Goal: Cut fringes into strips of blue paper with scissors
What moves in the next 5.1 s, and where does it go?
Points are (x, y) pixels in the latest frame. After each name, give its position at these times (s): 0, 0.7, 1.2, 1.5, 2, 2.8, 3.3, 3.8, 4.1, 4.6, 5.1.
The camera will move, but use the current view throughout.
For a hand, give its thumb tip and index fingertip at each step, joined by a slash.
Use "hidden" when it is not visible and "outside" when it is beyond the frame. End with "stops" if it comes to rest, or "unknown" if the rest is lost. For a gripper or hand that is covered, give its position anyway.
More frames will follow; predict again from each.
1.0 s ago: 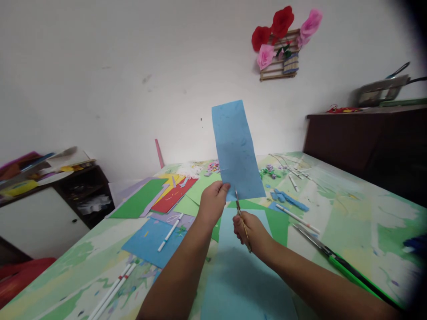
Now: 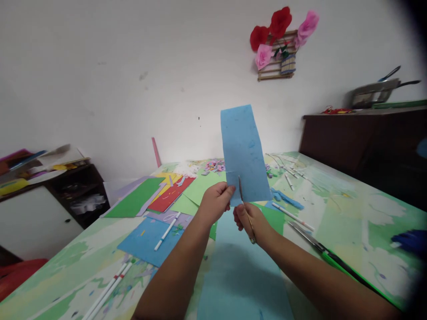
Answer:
gold-handled scissors: (244, 204) (245, 205) (246, 204) (247, 203) (247, 203) (258, 198) (251, 201) (254, 199) (255, 199) (254, 203) (255, 203)
long blue paper sheet: (244, 154) (244, 154) (241, 153) (242, 147) (241, 145) (269, 185) stops
small blue paper strip: hidden hidden hidden hidden hidden (222, 190) (234, 198) (235, 205) (239, 194) (235, 195) (237, 198)
left hand: (235, 186)/(232, 199) (236, 190)/(233, 199) (236, 189)/(233, 200) (236, 190)/(232, 200) (239, 191)/(237, 199) (226, 188)/(220, 187) (237, 189)/(235, 190) (243, 195)/(244, 199) (244, 194)/(247, 202) (241, 196)/(245, 207) (242, 203)/(244, 210)
right hand: (236, 203)/(234, 218) (232, 206)/(239, 219) (230, 208)/(236, 216) (230, 209)/(238, 215) (230, 209)/(238, 214) (244, 201)/(238, 198) (238, 209)/(249, 207) (244, 211)/(260, 209) (246, 214)/(261, 209) (246, 217)/(260, 216) (245, 224)/(265, 215)

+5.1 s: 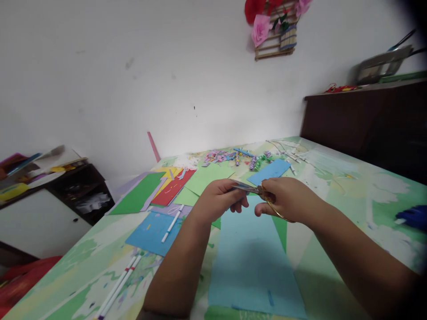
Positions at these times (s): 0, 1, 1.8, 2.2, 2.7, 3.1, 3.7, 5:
small blue paper strip: (240, 187) (239, 187) (236, 199) (239, 190) (246, 183) (245, 185) (246, 188) (248, 189)
left hand: (246, 191)/(248, 198) (247, 190)/(253, 198) (248, 200)/(247, 206) (248, 192)/(251, 199) (248, 186)/(253, 194) (249, 187)/(254, 197) (248, 191)/(256, 198) (250, 192)/(257, 202)
right hand: (249, 211)/(269, 201) (253, 213)/(266, 199) (253, 219)/(269, 200) (255, 214)/(276, 199) (257, 205)/(273, 197) (256, 208)/(272, 199) (257, 214)/(274, 204) (259, 216)/(276, 205)

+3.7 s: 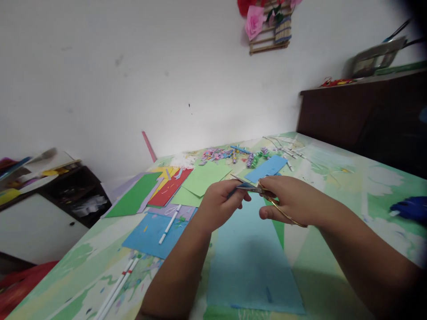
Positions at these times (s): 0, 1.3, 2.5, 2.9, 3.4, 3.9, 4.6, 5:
left hand: (243, 190)/(252, 197) (245, 192)/(252, 202) (242, 191)/(249, 200) (243, 190)/(249, 203) (243, 189)/(246, 204) (243, 189)/(244, 200) (243, 184)/(247, 198) (243, 187)/(246, 203)
right hand: (253, 214)/(270, 202) (254, 215)/(271, 203) (255, 216)/(273, 200) (254, 219)/(273, 205) (248, 216)/(269, 207) (260, 222)/(273, 202) (261, 215)/(286, 203) (263, 221)/(287, 206)

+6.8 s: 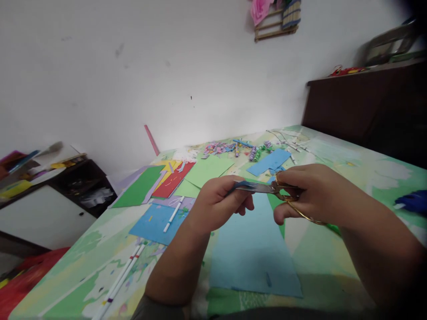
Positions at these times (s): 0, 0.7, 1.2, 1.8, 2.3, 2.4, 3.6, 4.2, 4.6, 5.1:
gold-handled scissors: (274, 188) (271, 187) (267, 189) (265, 193) (264, 192) (265, 192) (264, 186) (263, 186) (264, 187) (264, 191)
small blue paper strip: (242, 185) (245, 182) (249, 185) (245, 187) (242, 185) (242, 185) (243, 180) (247, 182) (245, 182) (250, 188)
right hand: (270, 221)/(298, 198) (267, 215)/(288, 195) (262, 214)/(281, 200) (261, 215)/(276, 205) (253, 217)/(278, 205) (253, 218)/(279, 205) (257, 207)/(275, 199) (257, 208)/(274, 196) (260, 210)/(274, 199) (262, 220)/(273, 206)

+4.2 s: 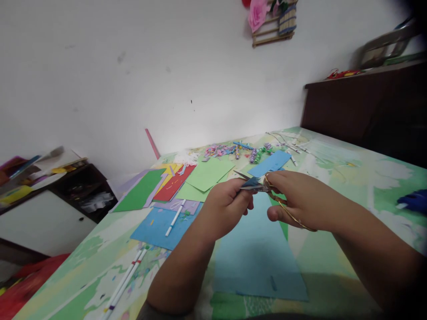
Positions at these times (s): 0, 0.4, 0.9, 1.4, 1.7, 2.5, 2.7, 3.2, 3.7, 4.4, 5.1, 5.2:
left hand: (249, 190)/(251, 207) (246, 192)/(251, 206) (250, 195)/(254, 213) (250, 196)/(253, 213) (253, 197)/(254, 215) (250, 197)/(253, 216) (252, 193)/(251, 217) (256, 194)/(253, 211) (255, 188)/(254, 207) (250, 192)/(252, 212) stops
right hand: (260, 210)/(276, 197) (263, 212)/(277, 200) (266, 221)/(276, 207) (263, 223)/(277, 206) (263, 222)/(273, 203) (261, 219)/(277, 206) (259, 218)/(276, 205) (258, 222)/(276, 205) (263, 217)/(277, 202) (260, 221)/(273, 207) (264, 224)/(280, 204) (265, 223)/(280, 203)

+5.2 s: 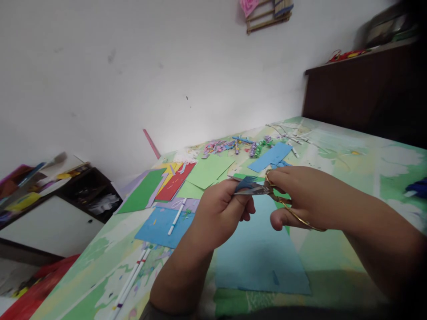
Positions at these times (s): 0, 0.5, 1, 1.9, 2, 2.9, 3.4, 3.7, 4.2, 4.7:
gold-handled scissors: (268, 189) (269, 190) (267, 188) (280, 176) (280, 178) (277, 188) (275, 190) stops
small blue paper strip: (244, 185) (243, 183) (247, 188) (238, 175) (236, 174) (248, 182) (249, 184) (248, 185) (247, 188) (243, 184)
left hand: (248, 189)/(252, 210) (249, 188)/(252, 205) (253, 194)/(258, 211) (246, 177)/(247, 184) (244, 176)/(245, 182) (253, 185)/(256, 198) (253, 186)/(254, 208) (252, 187)/(258, 202) (251, 195)/(253, 207) (250, 188)/(253, 209)
right hand: (263, 220)/(278, 198) (264, 222)/(278, 198) (260, 216)/(277, 200) (274, 202)/(294, 189) (277, 202)/(299, 193) (272, 218)/(296, 205) (271, 221)/(293, 204) (267, 218)/(292, 206) (265, 231)/(287, 206) (268, 223)/(286, 200)

